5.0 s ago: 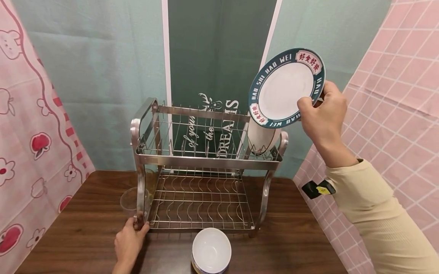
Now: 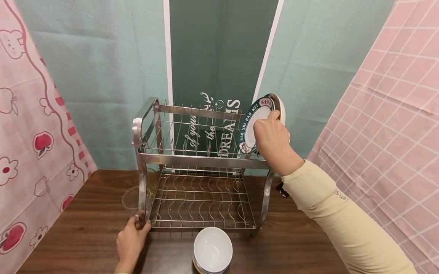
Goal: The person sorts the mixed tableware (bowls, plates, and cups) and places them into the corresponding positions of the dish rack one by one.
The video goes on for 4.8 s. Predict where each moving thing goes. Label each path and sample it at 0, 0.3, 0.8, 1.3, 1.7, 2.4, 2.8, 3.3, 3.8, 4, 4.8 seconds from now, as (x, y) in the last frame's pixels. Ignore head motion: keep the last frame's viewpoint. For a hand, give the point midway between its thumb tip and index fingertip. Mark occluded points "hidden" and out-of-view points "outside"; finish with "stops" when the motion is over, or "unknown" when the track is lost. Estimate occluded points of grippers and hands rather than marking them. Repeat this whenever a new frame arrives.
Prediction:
left hand: (145, 225) (145, 225) (146, 225) (146, 225) (146, 225) (140, 225) (132, 222) (130, 215) (127, 210) stops
right hand: (270, 131) (273, 129) (272, 130) (264, 136) (262, 140) (268, 157) (276, 163) (286, 168) (282, 182) (278, 188) (274, 201)

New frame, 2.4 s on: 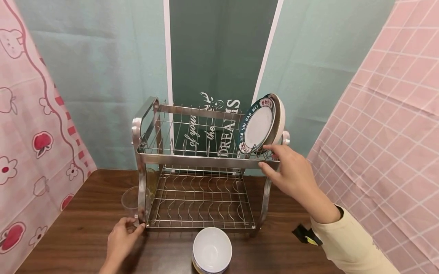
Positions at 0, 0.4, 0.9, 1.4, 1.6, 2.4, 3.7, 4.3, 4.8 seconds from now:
left hand: (140, 225) (132, 221) (130, 215) (127, 210) (127, 209) (129, 208) (132, 206) (133, 207) (125, 207)
right hand: (268, 157) (276, 163) (286, 168) (282, 182) (278, 188) (274, 201) (245, 219) stops

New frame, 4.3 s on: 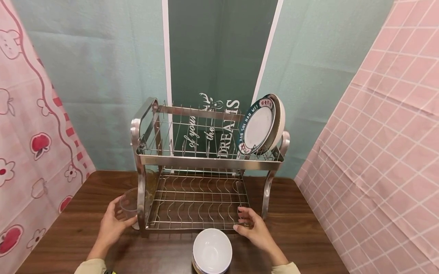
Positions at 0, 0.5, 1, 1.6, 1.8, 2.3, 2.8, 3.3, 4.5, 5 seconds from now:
clear plastic cup: (134, 207) (127, 208) (120, 211) (120, 218) (119, 220) (129, 222) (145, 218) (162, 211) (193, 207) (202, 211)
left hand: (132, 209) (124, 208) (115, 212) (115, 222) (116, 223) (126, 224) (143, 220) (160, 213) (192, 207) (201, 210)
right hand: (241, 220) (242, 219) (248, 217) (249, 218) (248, 218) (245, 218) (244, 218) (242, 216) (221, 218) (213, 222)

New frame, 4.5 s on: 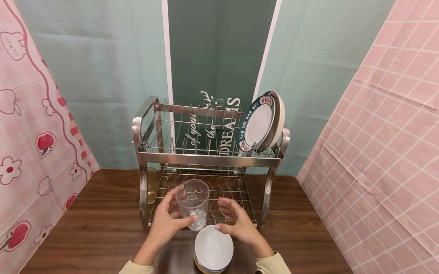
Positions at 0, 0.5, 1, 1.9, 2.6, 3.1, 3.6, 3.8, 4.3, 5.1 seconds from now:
clear plastic cup: (193, 204) (202, 208) (205, 208) (212, 208) (211, 217) (209, 224) (208, 230) (207, 230) (208, 228) (210, 217)
left hand: (193, 204) (201, 207) (204, 208) (195, 218) (196, 221) (203, 227) (204, 234) (204, 234) (203, 233) (208, 228)
right hand: (222, 215) (213, 219) (210, 220) (225, 217) (227, 222) (222, 226) (219, 232) (218, 231) (223, 225) (236, 210)

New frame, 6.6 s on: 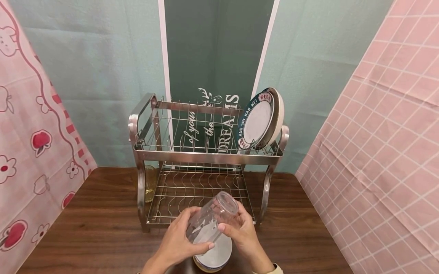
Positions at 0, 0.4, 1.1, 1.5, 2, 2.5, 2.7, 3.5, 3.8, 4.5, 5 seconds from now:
clear plastic cup: (212, 218) (219, 209) (226, 196) (229, 193) (231, 190) (231, 186) (232, 184) (238, 178) stops
left hand: (211, 230) (199, 225) (167, 212) (151, 210) (144, 202) (142, 203) (143, 203) stops
right hand: (226, 213) (233, 204) (238, 193) (241, 190) (242, 185) (242, 181) (242, 179) (247, 172) stops

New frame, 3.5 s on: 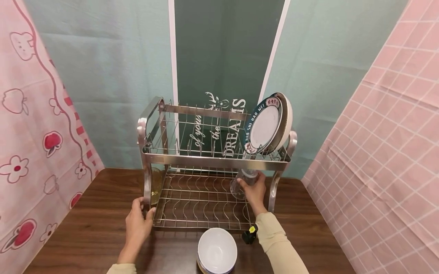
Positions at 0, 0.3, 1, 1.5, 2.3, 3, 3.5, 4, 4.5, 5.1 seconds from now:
left hand: (150, 207) (151, 207) (151, 207) (151, 207) (152, 211) (143, 204) (139, 200) (139, 197) (138, 195) (140, 188)
right hand: (253, 176) (252, 178) (251, 176) (251, 177) (250, 184) (246, 194) (244, 199) (239, 206) (234, 213) (229, 235)

